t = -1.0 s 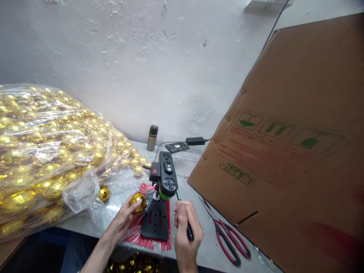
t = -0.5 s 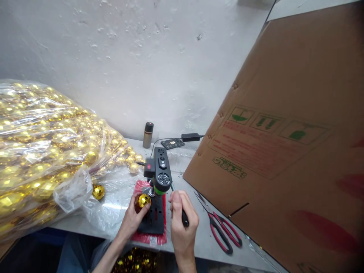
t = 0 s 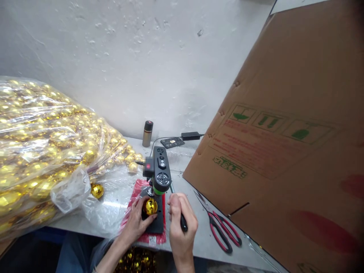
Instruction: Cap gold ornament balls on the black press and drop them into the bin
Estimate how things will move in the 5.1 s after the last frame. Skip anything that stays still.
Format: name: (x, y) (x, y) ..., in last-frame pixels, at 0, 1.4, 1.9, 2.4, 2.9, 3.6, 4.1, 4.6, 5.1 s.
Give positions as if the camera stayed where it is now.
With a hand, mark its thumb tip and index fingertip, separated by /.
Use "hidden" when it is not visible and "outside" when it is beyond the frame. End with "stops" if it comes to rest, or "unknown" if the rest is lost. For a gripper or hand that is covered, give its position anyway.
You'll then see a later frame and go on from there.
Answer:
gold faceted ornament ball: (150, 206) (153, 208) (153, 209) (154, 209) (154, 208) (153, 244) hidden hidden hidden
gold faceted ornament ball: hidden (125, 174) (125, 174) (125, 174) (125, 174) (125, 174) (130, 174) (137, 195) (147, 205)
press lever with black grip: (183, 222) (177, 234) (178, 236) (177, 235) (176, 236) (180, 232) (179, 232) (184, 223) (183, 224)
left hand: (153, 213)/(148, 199) (156, 215)/(153, 201) (156, 217)/(153, 201) (155, 217)/(153, 202) (155, 216)/(152, 201) (153, 242)/(147, 214) (132, 181)/(132, 174) (137, 190)/(141, 193) (154, 210)/(147, 198)
right hand: (175, 198)/(167, 210) (174, 211)/(164, 221) (172, 215)/(164, 223) (173, 214)/(164, 223) (172, 216)/(163, 224) (173, 206)/(166, 216) (172, 208)/(165, 220) (176, 198)/(168, 211) (175, 199)/(167, 211)

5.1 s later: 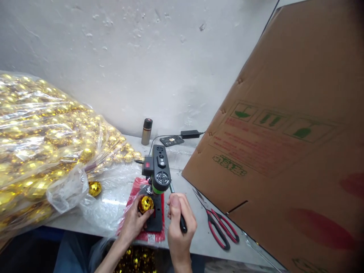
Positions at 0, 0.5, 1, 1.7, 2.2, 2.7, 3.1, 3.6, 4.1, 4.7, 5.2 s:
gold faceted ornament ball: (146, 204) (152, 205) (152, 205) (151, 205) (151, 206) (151, 205) (147, 227) hidden hidden hidden hidden
gold faceted ornament ball: (94, 189) (94, 189) (94, 189) (94, 189) (94, 189) (94, 189) (94, 189) (101, 189) (141, 202) (149, 204) (151, 206)
press lever with black grip: (183, 224) (182, 227) (177, 235) (176, 235) (176, 235) (170, 233) (183, 225) (179, 229) (185, 217) (184, 224) (184, 226)
left hand: (153, 208)/(146, 197) (154, 212)/(153, 198) (155, 212)/(153, 200) (155, 213)/(153, 200) (154, 213)/(153, 200) (155, 212)/(153, 199) (151, 230)/(146, 206) (104, 191)/(105, 181) (148, 202)/(144, 194) (150, 212)/(149, 197) (153, 214)/(153, 199)
right hand: (175, 199)/(166, 210) (174, 202)/(166, 212) (171, 213)/(163, 221) (171, 214)/(163, 222) (172, 214)/(163, 222) (169, 218)/(160, 223) (175, 201)/(167, 212) (172, 205)/(166, 217) (178, 192)/(169, 207) (176, 198)/(168, 210) (176, 200)/(167, 210)

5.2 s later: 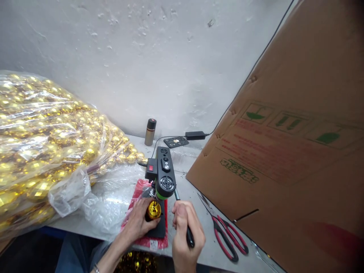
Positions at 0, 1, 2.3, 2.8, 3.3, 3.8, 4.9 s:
gold faceted ornament ball: (154, 210) (155, 210) (154, 210) (150, 224) hidden hidden hidden
press lever with black grip: (189, 237) (182, 245) (173, 243) (187, 236) (182, 241) (182, 240) (190, 233)
left hand: (155, 217)/(156, 201) (155, 219)/(155, 204) (157, 217)/(157, 203) (151, 236)/(153, 212) unknown
right hand: (181, 207)/(171, 218) (177, 222)/(166, 231) (170, 224)/(162, 229) (181, 208)/(171, 219) (175, 213)/(168, 225) (176, 214)/(169, 227) (180, 204)/(172, 218)

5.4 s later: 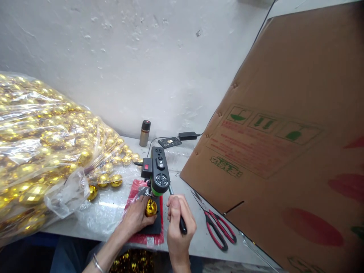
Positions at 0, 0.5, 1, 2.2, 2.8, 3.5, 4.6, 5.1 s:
gold faceted ornament ball: (115, 180) (115, 180) (115, 180) (115, 180) (115, 180) (117, 178) (143, 203) (151, 208)
press lever with black grip: (183, 225) (181, 231) (177, 238) (176, 237) (168, 235) (179, 231) (182, 224) (182, 229)
left hand: (152, 214)/(152, 201) (153, 215)/(151, 203) (152, 217)/(152, 204) (153, 216)/(152, 203) (153, 216)/(151, 202) (120, 181)/(119, 176) (147, 203)/(144, 192) (153, 214)/(150, 200)
right hand: (174, 200)/(167, 213) (174, 207)/(165, 216) (171, 216)/(162, 224) (170, 216)/(163, 225) (166, 221)/(159, 227) (171, 208)/(163, 218) (174, 200)/(167, 213) (173, 204)/(166, 214)

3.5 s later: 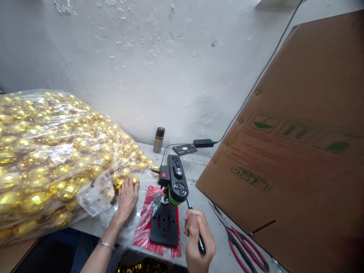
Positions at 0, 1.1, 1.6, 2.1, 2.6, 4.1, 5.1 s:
gold faceted ornament ball: (134, 183) (161, 210) (169, 216) (168, 216) (167, 216) (167, 218) hidden
press lever with black grip: (201, 244) (206, 237) (205, 242) (198, 251) (197, 252) (203, 238) (201, 241)
left hand: (136, 185)/(135, 180) (163, 211)/(159, 199) (169, 223)/(165, 208) (168, 224)/(166, 209) (168, 225)/(165, 209) (165, 226)/(162, 208) (145, 202)/(144, 200)
right hand: (191, 218)/(183, 228) (195, 210)/(188, 223) (195, 214)/(187, 224) (190, 226)/(181, 234) (190, 227)/(181, 235) (193, 215)/(185, 224) (193, 215)/(186, 228)

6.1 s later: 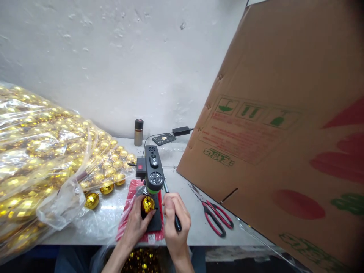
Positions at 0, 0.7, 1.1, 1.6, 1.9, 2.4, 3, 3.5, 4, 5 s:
gold faceted ornament ball: (148, 205) (150, 207) (150, 208) (150, 208) (150, 208) (151, 208) (151, 207) (150, 236) hidden hidden
gold faceted ornament ball: (107, 187) (107, 187) (107, 187) (107, 187) (107, 187) (107, 187) (107, 187) (107, 187) (104, 185) (144, 206)
press lever with black grip: (177, 222) (174, 231) (174, 231) (174, 232) (174, 232) (174, 232) (164, 231) (178, 225) (175, 227) (179, 217)
left hand: (150, 209)/(146, 197) (151, 213)/(149, 198) (151, 213)/(148, 198) (151, 213)/(148, 198) (151, 214)/(149, 198) (152, 213)/(149, 199) (152, 214)/(149, 198) (146, 233)/(136, 206) (110, 190)/(113, 180) (148, 210)/(146, 195)
right hand: (169, 200)/(162, 212) (168, 210)/(159, 220) (169, 210)/(160, 221) (168, 211)/(160, 220) (168, 211)/(160, 221) (169, 212)/(161, 221) (164, 217)/(156, 223) (168, 201)/(162, 212) (167, 205)/(161, 217) (170, 194)/(164, 208)

